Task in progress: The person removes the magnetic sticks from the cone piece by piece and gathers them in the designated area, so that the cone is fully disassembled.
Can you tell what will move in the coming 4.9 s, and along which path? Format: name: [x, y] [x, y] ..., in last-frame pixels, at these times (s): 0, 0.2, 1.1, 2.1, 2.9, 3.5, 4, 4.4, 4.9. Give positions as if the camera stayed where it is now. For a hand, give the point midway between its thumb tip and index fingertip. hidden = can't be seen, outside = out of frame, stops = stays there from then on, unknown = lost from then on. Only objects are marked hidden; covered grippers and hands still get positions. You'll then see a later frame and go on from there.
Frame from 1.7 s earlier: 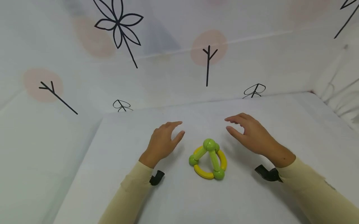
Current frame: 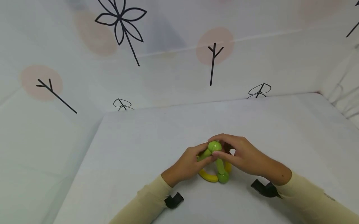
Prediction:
green magnetic ball: [215, 147] [215, 148] [215, 149] [230, 132] [232, 135] stops
straight lime-green stick: [220, 165] [220, 165] [220, 165] [220, 165] [220, 165] [220, 165] [220, 165] [220, 162] [231, 158]
straight lime-green stick: [205, 154] [205, 154] [205, 154] [205, 154] [205, 154] [205, 154] [205, 154] [205, 156] [193, 147]
left hand: [222, 154] [222, 154] [222, 153] [223, 151] [223, 152] [221, 150] [213, 158] [210, 162] [202, 154]
right hand: [217, 150] [217, 150] [216, 150] [232, 134] [235, 136] [236, 133] [234, 162] [227, 174] [231, 166]

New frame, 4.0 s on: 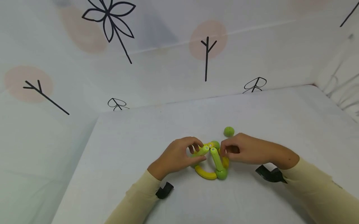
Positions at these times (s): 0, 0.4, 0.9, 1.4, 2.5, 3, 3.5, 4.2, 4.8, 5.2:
straight yellow stick: [210, 145] [210, 145] [210, 145] [210, 145] [210, 145] [210, 145] [210, 145] [206, 134] [209, 129] [210, 129]
straight lime-green stick: [217, 159] [216, 158] [228, 155] [233, 155] [233, 160] [234, 160] [242, 162] stops
straight lime-green stick: [201, 152] [201, 153] [188, 144] [185, 149] hidden hidden [184, 162] stops
green magnetic ball: [215, 145] [215, 145] [215, 145] [215, 145] [215, 145] [215, 145] [215, 145] [205, 137] stops
left hand: [210, 155] [206, 159] [198, 151] [194, 153] [194, 160] [194, 161] [197, 150] [211, 139] stops
right hand: [231, 158] [224, 170] [228, 162] [234, 160] [234, 164] [234, 164] [226, 149] [212, 138] [215, 133] [215, 134]

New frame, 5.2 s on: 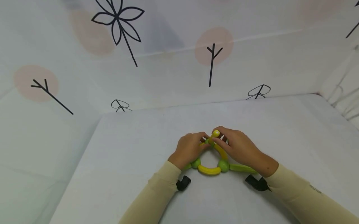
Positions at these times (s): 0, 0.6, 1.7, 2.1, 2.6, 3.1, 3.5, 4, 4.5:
straight yellow stick: [215, 135] [215, 135] [250, 125] [255, 133] [255, 134] stops
left hand: [215, 143] [215, 143] [215, 144] [215, 144] [215, 144] [215, 144] [217, 139] [229, 161] [230, 168]
right hand: [218, 139] [219, 138] [251, 121] [257, 129] [256, 131] [255, 130] [252, 133] [243, 154] [241, 169]

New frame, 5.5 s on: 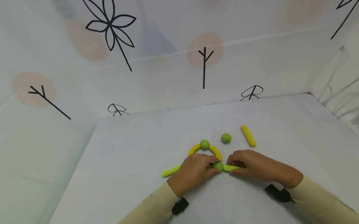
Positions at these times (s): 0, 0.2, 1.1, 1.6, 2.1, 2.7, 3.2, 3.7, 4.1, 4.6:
straight lime-green stick: [233, 169] [233, 168] [236, 167] [246, 140] [254, 132] [251, 135] stops
left hand: [225, 167] [225, 167] [224, 167] [223, 167] [223, 167] [223, 166] [223, 167] [210, 157] [200, 162] [196, 163]
right hand: [234, 172] [234, 172] [237, 171] [246, 136] [255, 128] [254, 132] [252, 128] [220, 137] [208, 148] [210, 150]

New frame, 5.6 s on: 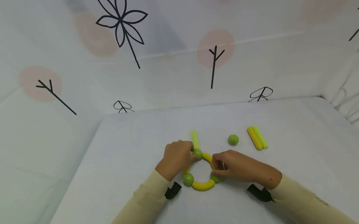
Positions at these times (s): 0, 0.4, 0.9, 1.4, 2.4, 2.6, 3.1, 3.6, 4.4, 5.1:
straight lime-green stick: [195, 139] [201, 139] [201, 139] [200, 143] [203, 143] [203, 142] [222, 128] [258, 130] [268, 135] [265, 135]
right hand: [219, 174] [217, 178] [213, 150] [206, 146] [206, 147] [207, 145] [225, 132] [258, 127] [270, 131] [269, 132]

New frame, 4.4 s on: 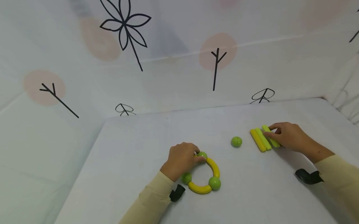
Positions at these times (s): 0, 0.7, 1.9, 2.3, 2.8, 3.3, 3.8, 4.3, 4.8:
green magnetic ball: [203, 156] [203, 156] [205, 156] [205, 156] [209, 158] [210, 157] [210, 157] [212, 156] [214, 155]
green magnetic ball: [215, 184] [215, 184] [215, 184] [215, 184] [221, 185] stops
green magnetic ball: [187, 178] [187, 178] [187, 178] [187, 178] [192, 178] [192, 178] [193, 177] stops
curved yellow stick: [214, 166] [214, 166] [214, 166] [218, 166] [222, 170] [222, 170] [223, 170] stops
right hand: [273, 133] [271, 133] [226, 141] [218, 157] [220, 164] [220, 165] [222, 164] [223, 163] [225, 162]

